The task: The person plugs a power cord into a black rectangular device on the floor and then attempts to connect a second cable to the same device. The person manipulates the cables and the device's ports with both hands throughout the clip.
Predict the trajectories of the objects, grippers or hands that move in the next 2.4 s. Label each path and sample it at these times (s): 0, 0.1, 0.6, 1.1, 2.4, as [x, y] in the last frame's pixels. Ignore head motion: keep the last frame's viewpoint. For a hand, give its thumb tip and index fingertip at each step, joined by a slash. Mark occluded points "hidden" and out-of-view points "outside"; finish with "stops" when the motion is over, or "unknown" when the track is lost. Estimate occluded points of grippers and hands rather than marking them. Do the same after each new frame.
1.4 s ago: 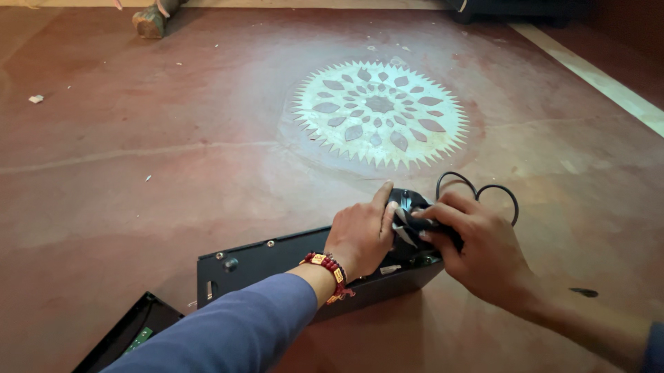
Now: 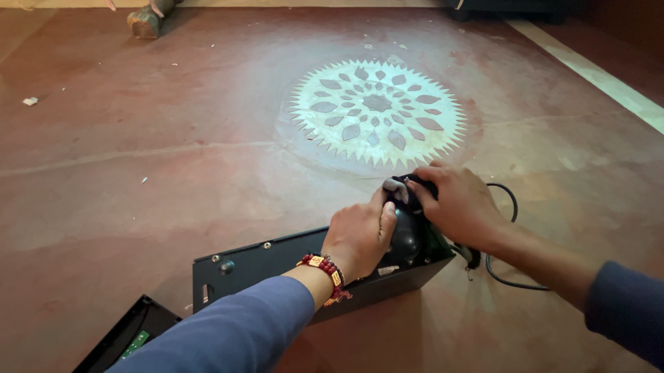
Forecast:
right hand: [412, 182]/[416, 182] [409, 187]/[413, 185] [410, 208]/[410, 186] [405, 195]/[401, 173] [405, 199]/[409, 187]

